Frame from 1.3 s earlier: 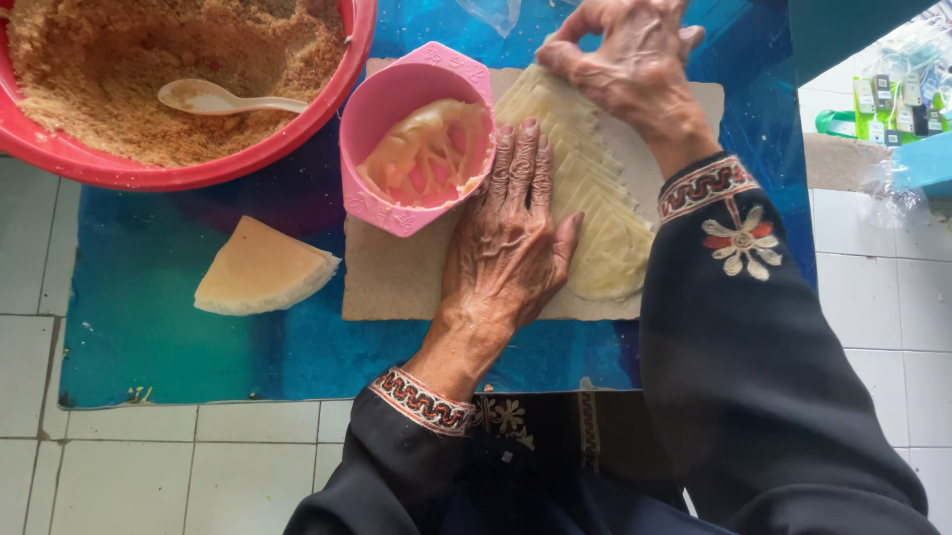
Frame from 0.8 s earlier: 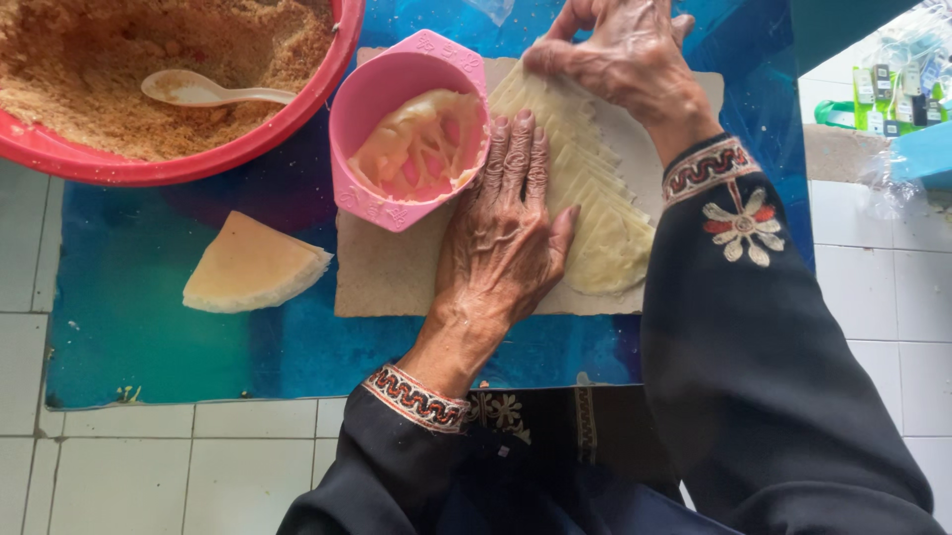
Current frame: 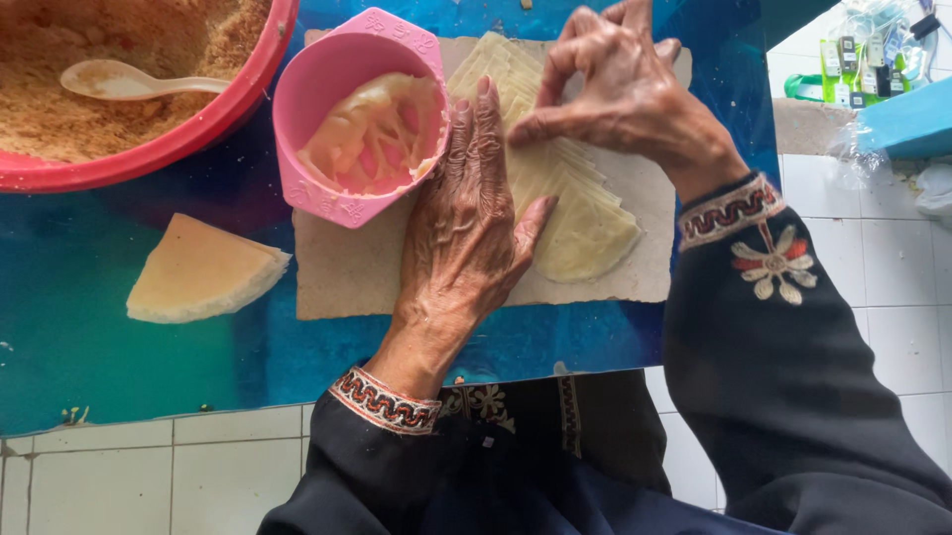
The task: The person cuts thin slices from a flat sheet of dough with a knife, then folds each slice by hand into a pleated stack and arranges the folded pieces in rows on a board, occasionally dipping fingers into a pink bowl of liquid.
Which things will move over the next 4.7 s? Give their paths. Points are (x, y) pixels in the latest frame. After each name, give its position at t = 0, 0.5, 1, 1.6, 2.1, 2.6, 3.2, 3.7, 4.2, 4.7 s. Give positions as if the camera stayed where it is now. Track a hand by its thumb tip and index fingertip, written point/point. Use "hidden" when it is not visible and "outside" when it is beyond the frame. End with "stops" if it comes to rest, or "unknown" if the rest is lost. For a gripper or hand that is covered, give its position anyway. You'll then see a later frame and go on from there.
left hand: (547, 203)/(482, 90) (545, 202)/(480, 92) (550, 205)/(479, 89) (577, 256)/(506, 88) (570, 259)/(503, 95) (569, 256)/(498, 87) (567, 262)/(499, 95) (570, 262)/(494, 91) (568, 270)/(508, 92) (563, 276)/(506, 96)
right hand: (515, 145)/(554, 111) (504, 49)/(543, 40) (527, 142)/(565, 115) (580, 247)/(610, 214) (525, 169)/(569, 129) (557, 84)/(590, 58) (550, 184)/(585, 126) (547, 74)/(541, 63) (594, 218)/(612, 173) (538, 153)/(576, 99)

